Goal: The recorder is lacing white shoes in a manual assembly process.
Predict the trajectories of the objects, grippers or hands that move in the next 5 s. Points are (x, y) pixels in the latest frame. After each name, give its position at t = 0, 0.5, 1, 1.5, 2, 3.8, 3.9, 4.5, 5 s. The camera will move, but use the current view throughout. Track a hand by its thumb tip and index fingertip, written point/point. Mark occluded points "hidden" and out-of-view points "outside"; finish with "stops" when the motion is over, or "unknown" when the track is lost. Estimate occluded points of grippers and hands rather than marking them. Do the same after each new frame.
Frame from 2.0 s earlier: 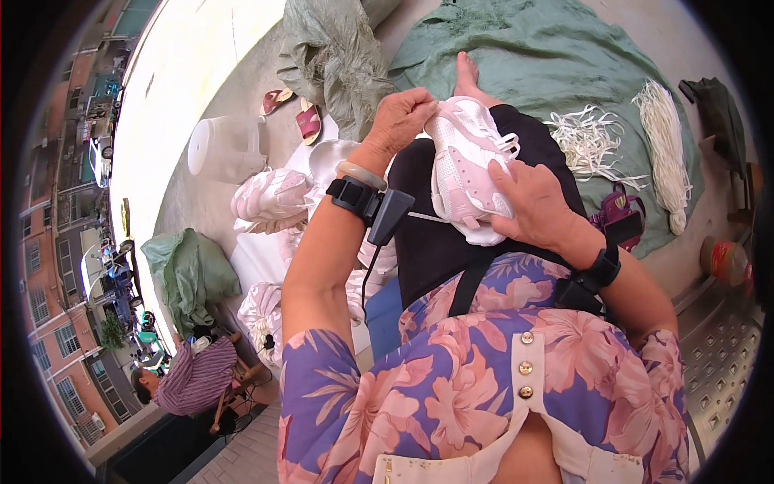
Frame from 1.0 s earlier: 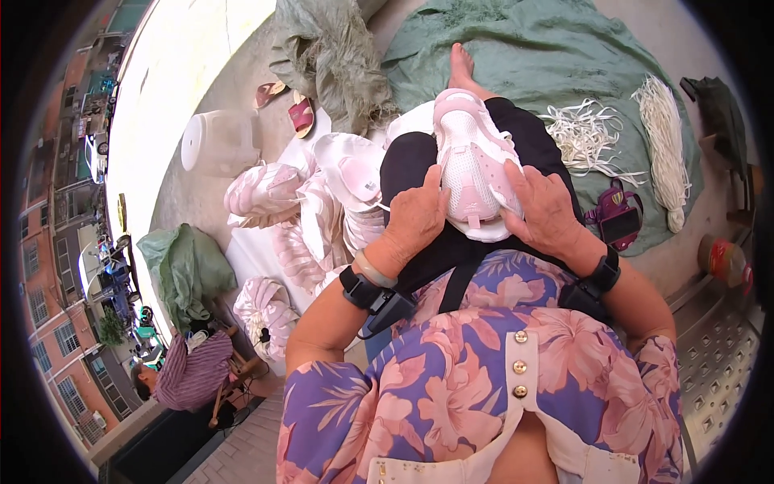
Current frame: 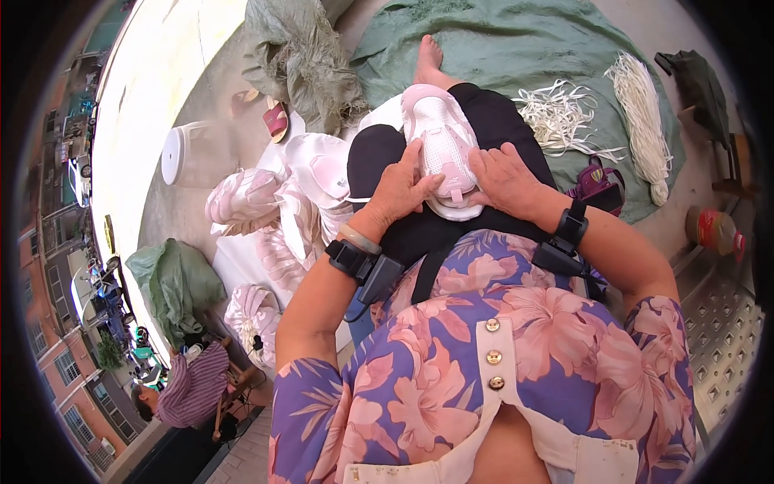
pink and white shoe upper stack: (444, 152) (440, 156) (438, 150) (452, 140) (437, 134) (437, 134) (437, 134) (452, 148) (452, 147)
white shoelace: hidden hidden hidden hidden (512, 136) (468, 158) (464, 158) (450, 133) (452, 129)
left hand: (442, 179)/(420, 144) (434, 193)/(413, 145) (429, 195)/(411, 154) (443, 194)/(427, 142) (503, 158)/(503, 99) (456, 168)/(456, 164) (459, 166)/(459, 160) (443, 139)/(433, 132) (445, 136)/(437, 132)
right hand: (476, 199)/(476, 160) (543, 129)/(542, 130) (515, 145)/(513, 135) (542, 123)/(542, 121) (522, 153)/(523, 144) (482, 148)/(476, 138) (472, 154)/(465, 145) (469, 133)/(468, 129) (471, 131)/(472, 129)

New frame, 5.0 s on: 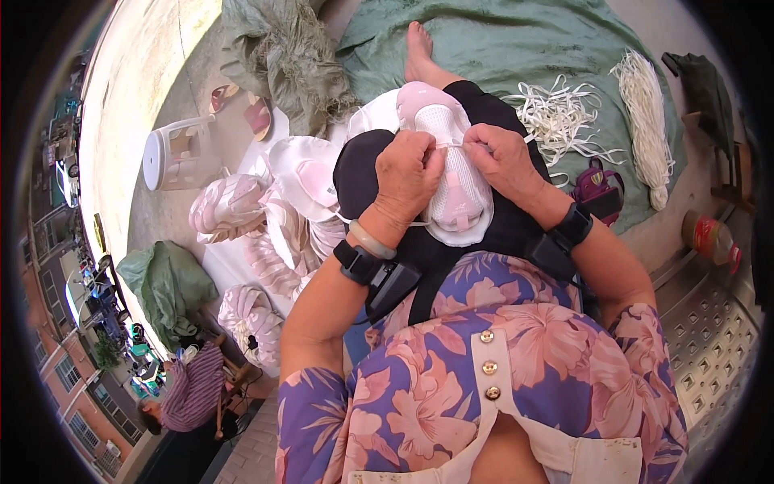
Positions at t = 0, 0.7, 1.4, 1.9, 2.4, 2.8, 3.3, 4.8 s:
white shoelace: (449, 145) (442, 146) (445, 144) (450, 144) (444, 151) (447, 141) (426, 147) (443, 131)
left hand: (441, 153)/(431, 148) (438, 153)/(429, 146) (436, 153)/(427, 146) (441, 154)/(431, 145) (440, 160)/(429, 148) (444, 146)/(436, 144) (253, 206)/(258, 212) (105, 245)/(102, 241)
right hand: (470, 147)/(472, 145) (457, 141)/(457, 139) (458, 140)/(462, 139) (461, 144)/(466, 140) (454, 145)/(455, 142) (458, 140)/(459, 137) (502, 147)/(493, 134) unknown

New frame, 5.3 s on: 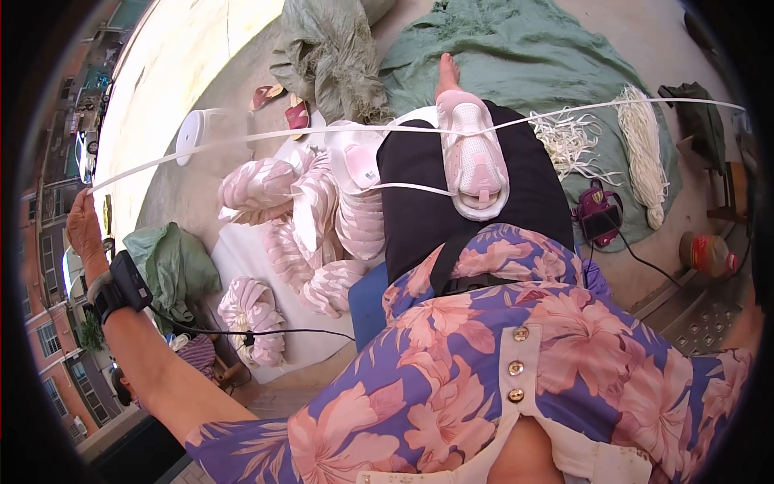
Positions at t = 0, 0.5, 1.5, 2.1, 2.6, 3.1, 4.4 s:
white shoelace: (468, 133) (509, 87) (455, 135) (475, 141) (469, 141) (469, 141) (436, 132)
left hand: (85, 189)/(85, 185) (60, 118)/(66, 112) (291, 86)/(292, 92) (459, 169)/(463, 161) (461, 173)/(458, 164) (461, 173)/(461, 163) (436, 135)/(437, 145)

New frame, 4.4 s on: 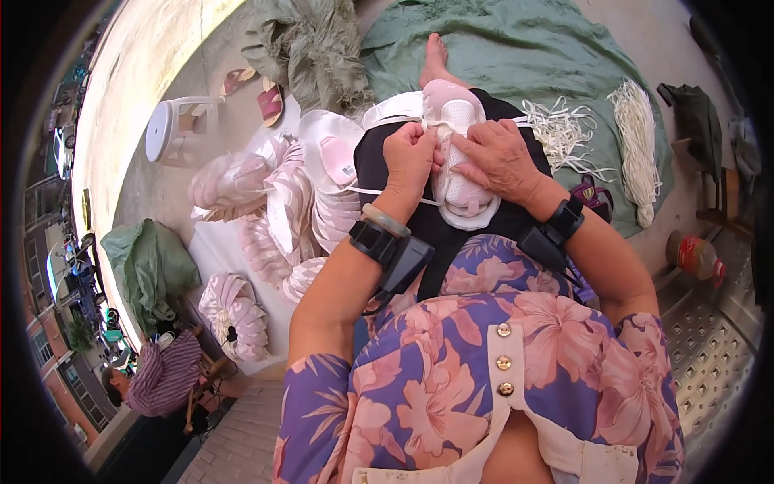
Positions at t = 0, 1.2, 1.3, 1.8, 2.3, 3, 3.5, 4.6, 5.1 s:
white shoelace: (438, 125) (438, 124) (439, 124) (435, 126) (441, 133) (431, 129) (464, 137) (452, 141) (452, 142)
left hand: (436, 128)/(436, 139) (450, 166)/(440, 126) (450, 166)/(438, 125) (442, 157)/(436, 142) (435, 156)/(437, 141) (438, 150)/(442, 146) (441, 156)/(435, 145) (395, 139)/(390, 135) (403, 118)/(413, 129)
right hand: (463, 170)/(460, 145) (464, 156)/(456, 135) (462, 156)/(456, 136) (453, 156)/(450, 137) (453, 149)/(450, 130) (443, 146)/(440, 136) (610, 236)/(614, 233) (494, 169)/(495, 165) (489, 181)/(488, 180)

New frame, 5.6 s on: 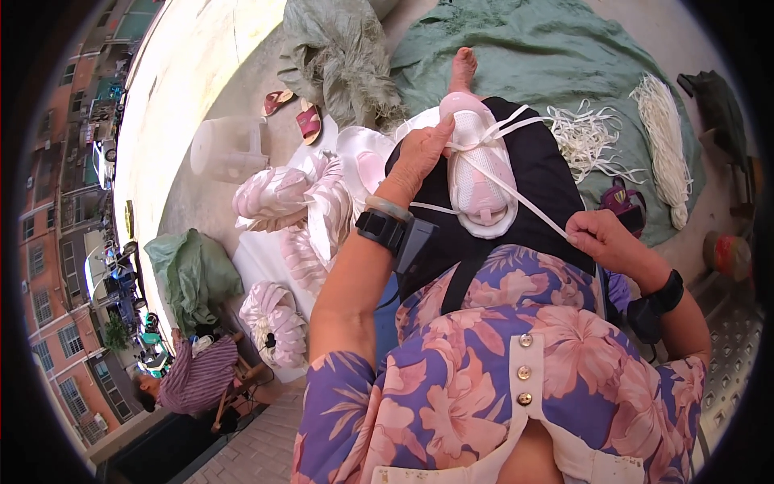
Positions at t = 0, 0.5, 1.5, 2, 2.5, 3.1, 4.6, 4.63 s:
white shoelace: (472, 149) (468, 150) (487, 146) (493, 143) (492, 134) (492, 136) (468, 164) (468, 165)
left hand: (449, 118)/(454, 144) (444, 131)/(437, 145) (479, 149)/(449, 106) (483, 150)/(456, 104) (478, 144)/(469, 112) (491, 159)/(488, 155) (181, 295)/(203, 298) (187, 300)/(207, 302)
right hand: (572, 235)/(576, 235) (553, 196)/(560, 182) (484, 188)/(497, 123) (502, 170)/(504, 145) (506, 161)/(491, 142) (505, 162)/(489, 148) (498, 151)/(499, 144) (498, 149)/(501, 145)

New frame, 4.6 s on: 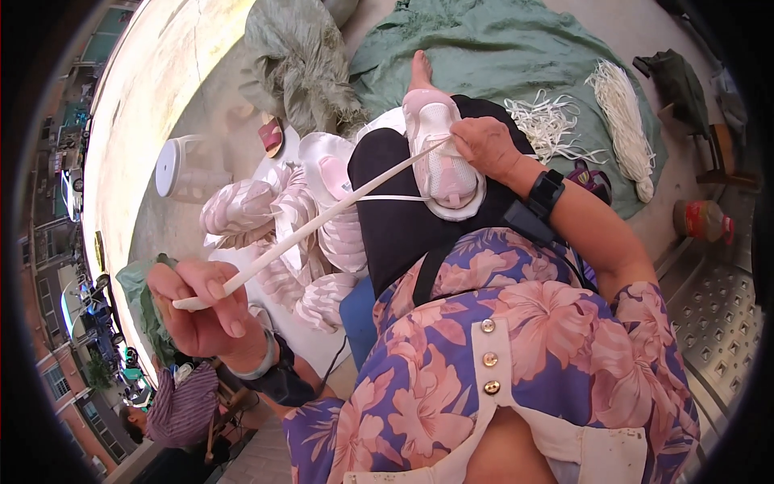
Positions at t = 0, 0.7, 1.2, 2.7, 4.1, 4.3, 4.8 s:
white shoelace: (429, 149) (437, 148) (443, 150) (426, 154) (445, 111) (501, 77) (552, 253)
left hand: (160, 301)/(181, 303) (220, 295)/(228, 302) (149, 429)/(160, 433) (362, 161)/(372, 165) (455, 120)/(440, 82) (491, 131)/(496, 127) (544, 297)/(522, 298)
right hand: (458, 140)/(460, 136) (480, 120)/(479, 115) (456, 140)/(456, 133) (503, 153)/(488, 154) (452, 111)/(444, 111) (546, 5)/(534, 14) (544, 49)/(539, 59)

